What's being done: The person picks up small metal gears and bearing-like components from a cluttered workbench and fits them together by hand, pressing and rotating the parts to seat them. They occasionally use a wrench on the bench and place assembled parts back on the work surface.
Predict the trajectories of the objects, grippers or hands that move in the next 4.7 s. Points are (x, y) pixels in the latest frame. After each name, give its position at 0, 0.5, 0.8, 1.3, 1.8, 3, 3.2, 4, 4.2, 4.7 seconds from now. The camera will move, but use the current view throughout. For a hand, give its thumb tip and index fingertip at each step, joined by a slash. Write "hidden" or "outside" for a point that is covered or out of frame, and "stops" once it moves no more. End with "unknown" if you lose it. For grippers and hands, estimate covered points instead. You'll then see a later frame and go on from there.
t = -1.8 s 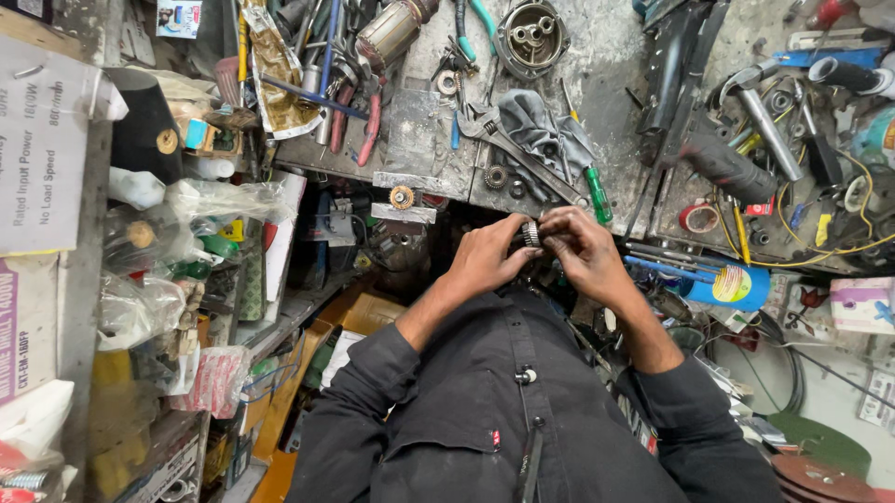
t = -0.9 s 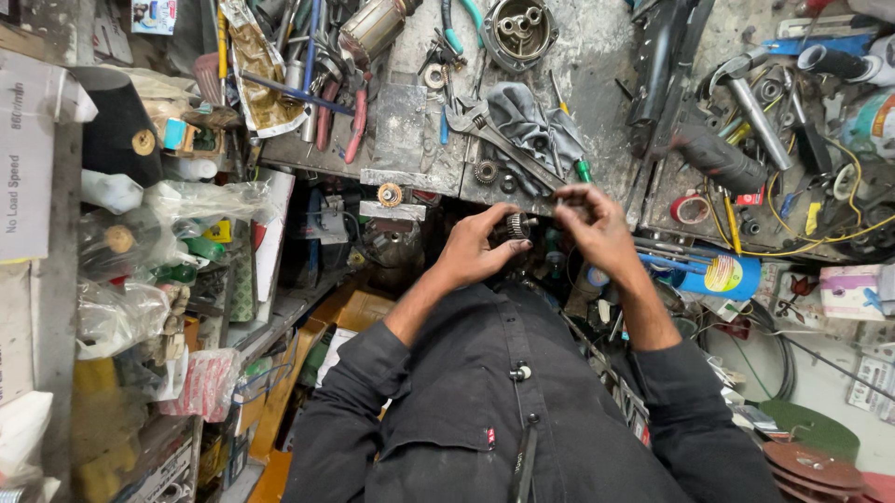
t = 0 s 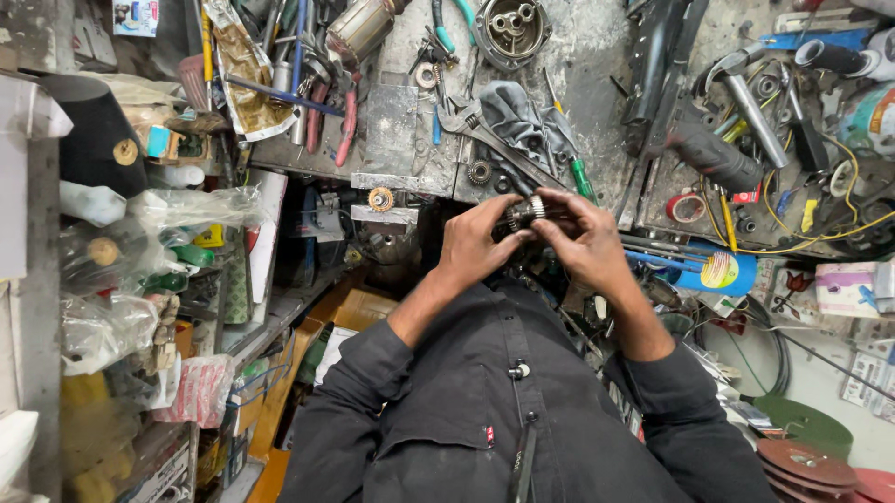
steel gear shaft: (516, 215) (515, 223) (516, 226) (515, 227) (502, 220) (518, 153) (520, 142) (515, 153) stops
silver toothed gear: (537, 208) (562, 207) (554, 217) (555, 215) (560, 214) (586, 232) (584, 231) (577, 221) (574, 216) (570, 220)
left hand: (528, 234)/(515, 196) (535, 245)/(521, 205) (534, 249)/(522, 210) (532, 247)/(521, 210) (518, 232)/(512, 204) (530, 151)/(516, 134) (533, 145)/(516, 130) (492, 171)/(478, 146) (478, 189)/(467, 162) (487, 186)/(468, 155)
right hand: (538, 226)/(539, 194) (581, 211)/(555, 195) (573, 221)/(549, 214) (575, 220)/(552, 213) (579, 221)/(554, 212) (604, 239)/(577, 226) (601, 240)/(574, 226) (582, 233)/(577, 220) (568, 234)/(582, 223) (561, 235)/(578, 223)

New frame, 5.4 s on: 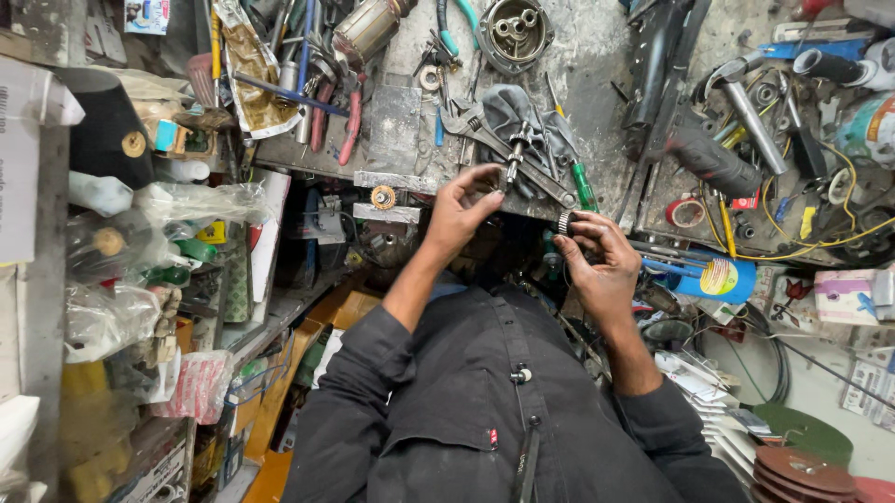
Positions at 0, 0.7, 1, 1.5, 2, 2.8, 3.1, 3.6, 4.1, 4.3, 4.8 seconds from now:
silver toothed gear: (565, 224) (563, 224) (566, 223) (539, 239) (521, 231) stops
dark toothed gear: (482, 186) (502, 208) (495, 206) (504, 238) (501, 233) hidden hidden hidden hidden hidden hidden
thin dark metal washer: hidden hidden hidden hidden hidden hidden hidden (525, 236) (542, 232) stops
left hand: (503, 196)/(503, 166) (484, 216)/(515, 188) (484, 214)/(502, 185) (505, 236)/(522, 223) (511, 233)/(520, 220) (504, 234)/(521, 226) (502, 232)/(516, 223) (510, 238)/(522, 230) (505, 241)/(517, 234) stops
right hand: (560, 238)/(572, 226) (563, 242)/(569, 229) (564, 238)/(573, 227) (534, 253)/(547, 240) (521, 250)/(526, 236) (545, 245)/(554, 235) (535, 246)/(547, 221) (529, 256)/(539, 237) (551, 237)/(550, 233) (554, 239)/(548, 235) (554, 239)/(545, 238)

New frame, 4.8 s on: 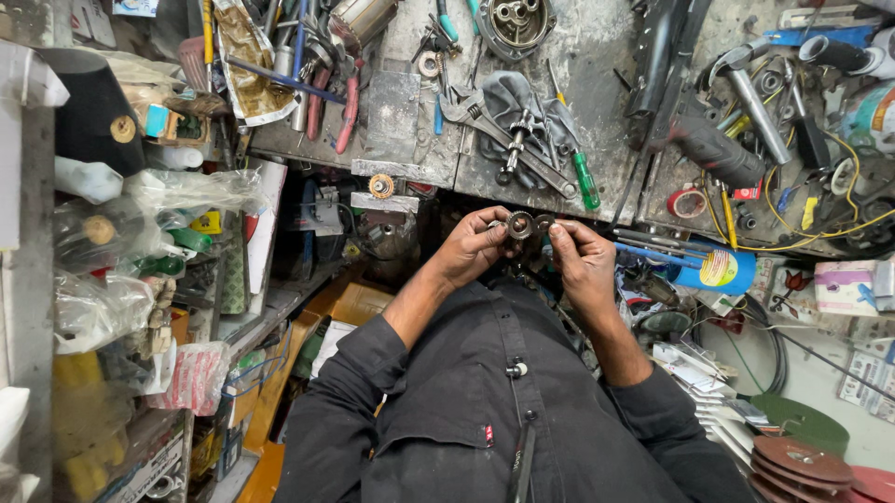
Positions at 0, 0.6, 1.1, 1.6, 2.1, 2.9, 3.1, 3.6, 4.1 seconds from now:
silver toothed gear: (519, 225) (496, 195) (479, 172) stops
dark toothed gear: hidden hidden (468, 194) (507, 215) (534, 218) (541, 220) (529, 221) (525, 228) (526, 231)
thin dark metal washer: (544, 224) (565, 230) (564, 228) (540, 221) (540, 219) (549, 221) (535, 223) (532, 228) (531, 231)
left hand: (504, 228)/(515, 221) (481, 193)/(483, 184) (484, 193)/(484, 182) (492, 204)/(520, 184) (539, 237)/(507, 176) (546, 241)/(550, 199) (532, 239)/(540, 202) (520, 243)/(533, 207) (517, 242)/(532, 209)
right hand: (555, 230)/(546, 229) (576, 234)/(567, 235) (573, 234)/(565, 233) (551, 224)/(552, 220) (547, 227)/(547, 220) (553, 232)/(557, 224) (543, 236)/(544, 222) (537, 245)/(538, 230) (535, 249)/(541, 233)

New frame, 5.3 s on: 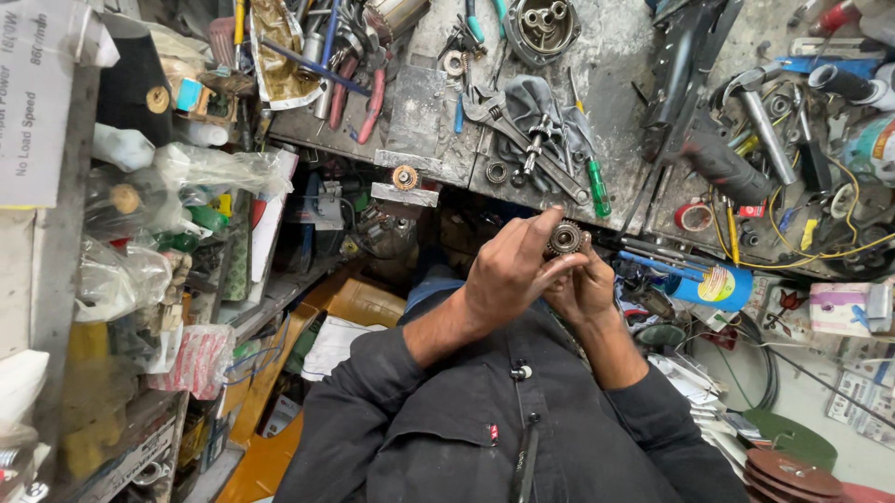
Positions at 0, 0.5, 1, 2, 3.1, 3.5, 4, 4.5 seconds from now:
dark toothed gear: (565, 238) (561, 237) (563, 229) (553, 225) (497, 218) (502, 221) (507, 227) (517, 223)
thin dark metal washer: (565, 238) (560, 237) (563, 230) (556, 225) (552, 207) stops
left hand: (583, 263)/(558, 206) (572, 261)/(553, 204) (562, 250)/(554, 226) (555, 244)/(546, 226) (493, 221)/(498, 223) (492, 219)/(498, 222) (487, 221)/(508, 225) (523, 242)/(513, 217)
right hand: (591, 235)/(557, 239) (589, 238)/(556, 237) (580, 248)/(556, 225) (565, 238)/(548, 219) (544, 211)/(552, 204) (550, 208)/(557, 203) (576, 161)/(576, 152) (570, 184)/(563, 177)

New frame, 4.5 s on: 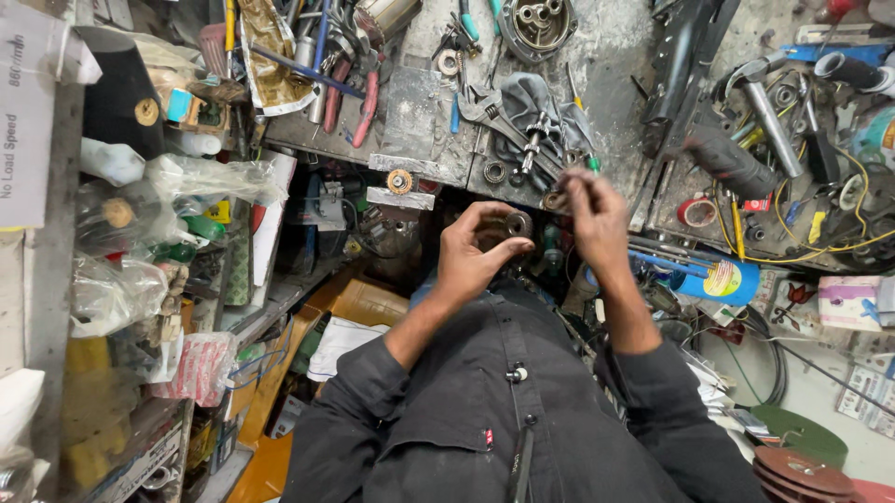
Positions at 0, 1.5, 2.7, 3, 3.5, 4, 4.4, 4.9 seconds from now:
dark toothed gear: (516, 224) (534, 241) (547, 245) (550, 249) (541, 229) (527, 227) (515, 232) (521, 242)
left hand: (522, 242)/(512, 217) (527, 253)/(533, 224) (552, 252)/(545, 235) (555, 253)/(545, 244) (535, 225)/(543, 219) (518, 231)/(532, 205) (500, 235)/(518, 207) (512, 238)/(515, 234)
right hand: (569, 183)/(562, 175) (534, 243)/(530, 230) (545, 248)/(546, 237) (550, 252)/(549, 242) (544, 239)/(541, 230) (528, 249)/(534, 239) (581, 223)/(586, 215) (557, 244)/(555, 234)

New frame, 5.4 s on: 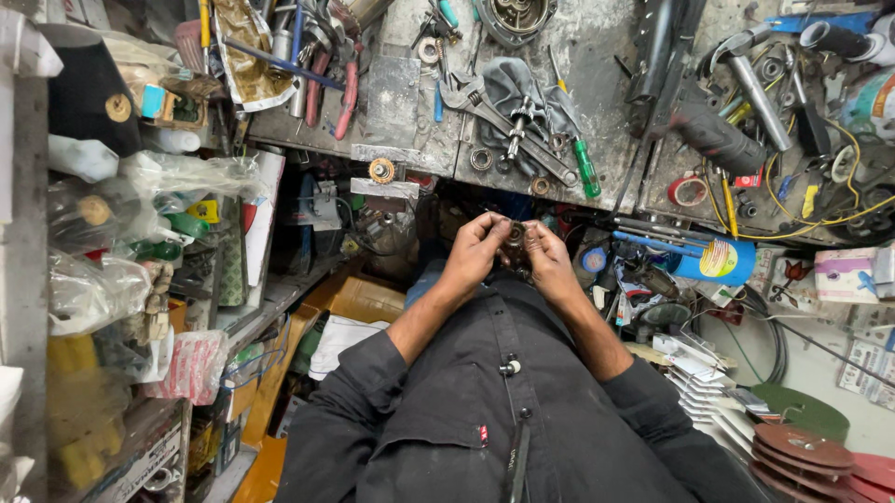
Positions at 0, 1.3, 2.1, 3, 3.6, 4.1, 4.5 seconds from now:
dark toothed gear: (515, 235) (493, 213) (490, 212) (494, 212) (495, 211) (493, 211) (456, 213)
thin dark metal washer: (540, 186) (539, 188) (538, 191) (493, 215) (492, 212) (491, 211) (449, 215)
left hand: (508, 221)/(514, 231) (478, 202)/(492, 211) (476, 203)/(482, 212) (479, 209)/(488, 212) (479, 208)/(489, 209) (478, 209)/(495, 205) (439, 213)/(447, 214)
right hand: (528, 227)/(510, 233) (533, 194)/(545, 176) (530, 196)/(547, 179) (495, 227)/(502, 204) (494, 230)/(503, 199) (502, 224)/(497, 208) (453, 238)/(454, 189)

